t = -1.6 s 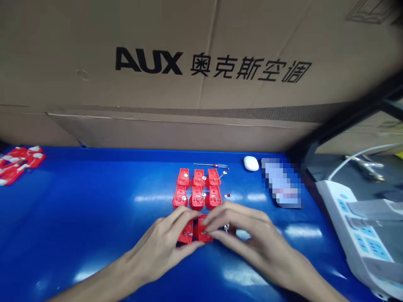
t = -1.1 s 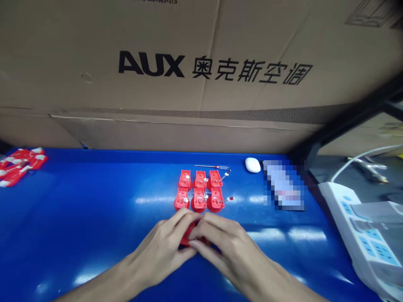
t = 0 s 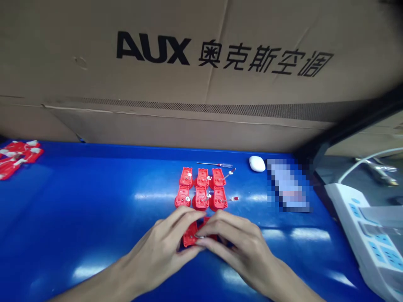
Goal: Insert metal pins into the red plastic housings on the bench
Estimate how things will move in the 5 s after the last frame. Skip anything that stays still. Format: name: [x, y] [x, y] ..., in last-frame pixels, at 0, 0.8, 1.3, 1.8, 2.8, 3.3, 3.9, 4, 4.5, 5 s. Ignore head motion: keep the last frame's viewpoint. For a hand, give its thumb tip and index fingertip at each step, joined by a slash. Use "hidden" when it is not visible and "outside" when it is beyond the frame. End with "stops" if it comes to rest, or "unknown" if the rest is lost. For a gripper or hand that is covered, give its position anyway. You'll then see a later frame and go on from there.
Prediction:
metal pin: [198, 237] [238, 227] hidden hidden hidden hidden hidden hidden hidden hidden
right hand: [204, 245]/[199, 241] [236, 231]/[233, 231] [225, 231]/[220, 235] [229, 233]/[222, 225] [226, 225]/[219, 217] [224, 221]/[218, 217] [226, 220]/[222, 222] [226, 220]/[223, 222] [226, 219]/[224, 223] [227, 220]/[225, 219]

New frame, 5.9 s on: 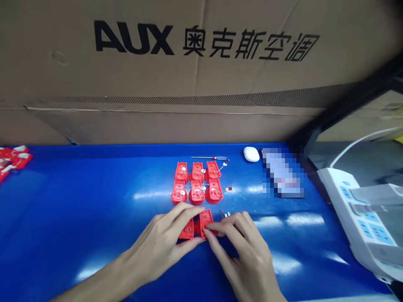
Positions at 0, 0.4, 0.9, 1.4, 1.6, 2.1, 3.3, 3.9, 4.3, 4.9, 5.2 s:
left hand: [201, 237]/[205, 211] [201, 239]/[206, 212] [189, 234]/[206, 213] [192, 235]/[207, 215] [192, 234]/[207, 216] [203, 240]/[206, 215] [203, 240]/[205, 213] [201, 239]/[205, 213] [193, 233]/[199, 210] [191, 232]/[197, 213] [191, 233]/[197, 213]
right hand: [214, 232]/[208, 231] [217, 233]/[210, 231] [193, 235]/[189, 234] [195, 229]/[189, 236] [196, 232]/[188, 235] [215, 229]/[207, 229] [226, 214]/[219, 214] [222, 223]/[218, 222] [217, 222]/[214, 216] [218, 215]/[215, 213] [222, 215]/[219, 212]

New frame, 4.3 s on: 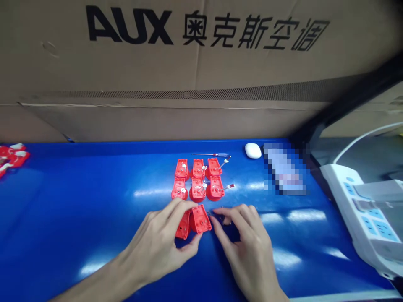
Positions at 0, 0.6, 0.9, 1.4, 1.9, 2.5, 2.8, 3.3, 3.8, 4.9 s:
red plastic housing: [183, 226] [182, 227] [182, 227] [183, 226] [183, 226] [183, 227] [183, 226] [178, 230] [148, 222] [160, 168]
red plastic housing: [200, 220] [200, 219] [199, 219] [200, 218] [200, 217] [201, 218] [203, 219] [201, 222] [182, 237] [160, 190]
left hand: [194, 230]/[200, 207] [192, 230]/[198, 211] [192, 231]/[198, 211] [193, 229]/[197, 209] [193, 229]/[197, 209] [194, 229]/[200, 206] [196, 236]/[202, 205] [181, 246]/[195, 215] [155, 232]/[158, 208] [165, 177]/[168, 159]
right hand: [218, 219]/[215, 214] [219, 212]/[216, 210] [223, 212]/[221, 209] [225, 216]/[223, 211] [226, 214]/[223, 209] [227, 218]/[222, 210] [213, 229]/[209, 207] [210, 237]/[206, 227] [186, 247]/[189, 247] [170, 212]/[162, 190]

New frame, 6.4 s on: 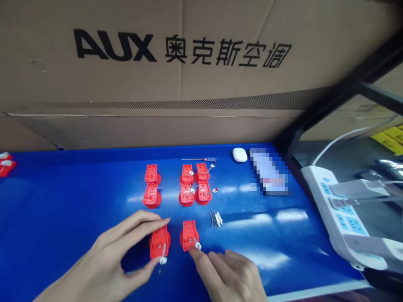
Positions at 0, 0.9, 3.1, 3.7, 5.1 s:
red plastic housing: [160, 242] [175, 240] stops
small white plastic cap: hidden [213, 243] [206, 267] hidden hidden
small white plastic cap: [163, 260] [181, 253] [180, 245] [184, 256] hidden
left hand: [151, 250]/[168, 221] [178, 262]/[178, 223] [195, 248]/[194, 216] [190, 247]/[193, 218] [194, 247]/[192, 217]

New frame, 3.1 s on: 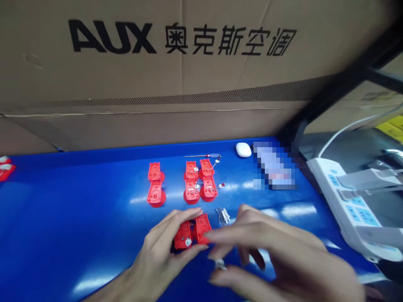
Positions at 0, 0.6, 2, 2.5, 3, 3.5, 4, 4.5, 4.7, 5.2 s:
small white plastic cap: [188, 242] [193, 254] hidden hidden hidden hidden hidden hidden hidden hidden
right hand: [209, 273]/[203, 251] [199, 250]/[193, 248] [234, 215]/[234, 219] [237, 207]/[240, 211] [236, 197]/[239, 203] [245, 205]/[241, 201] [239, 209]/[234, 207] [233, 207]/[233, 211] [229, 207]/[231, 211] [240, 213]/[239, 211]

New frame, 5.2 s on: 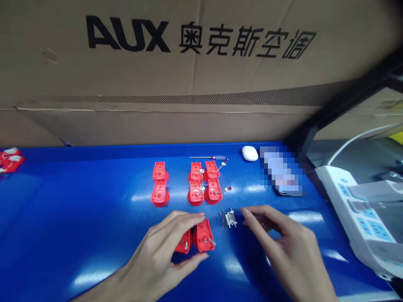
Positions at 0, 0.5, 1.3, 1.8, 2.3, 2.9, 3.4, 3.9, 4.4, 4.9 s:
left hand: [201, 251]/[204, 220] [193, 264]/[201, 223] [193, 259]/[204, 223] [192, 253]/[202, 218] [195, 255]/[203, 216] [199, 251]/[202, 215] [199, 249]/[203, 216] [203, 255]/[206, 216] stops
right hand: [245, 217]/[243, 216] [216, 248]/[209, 243] [216, 250]/[208, 250] [219, 247]/[210, 244] [218, 249]/[211, 248] [218, 246]/[205, 244] [211, 250]/[205, 239] [216, 243]/[213, 247] [219, 245]/[210, 243] [221, 250]/[207, 242]

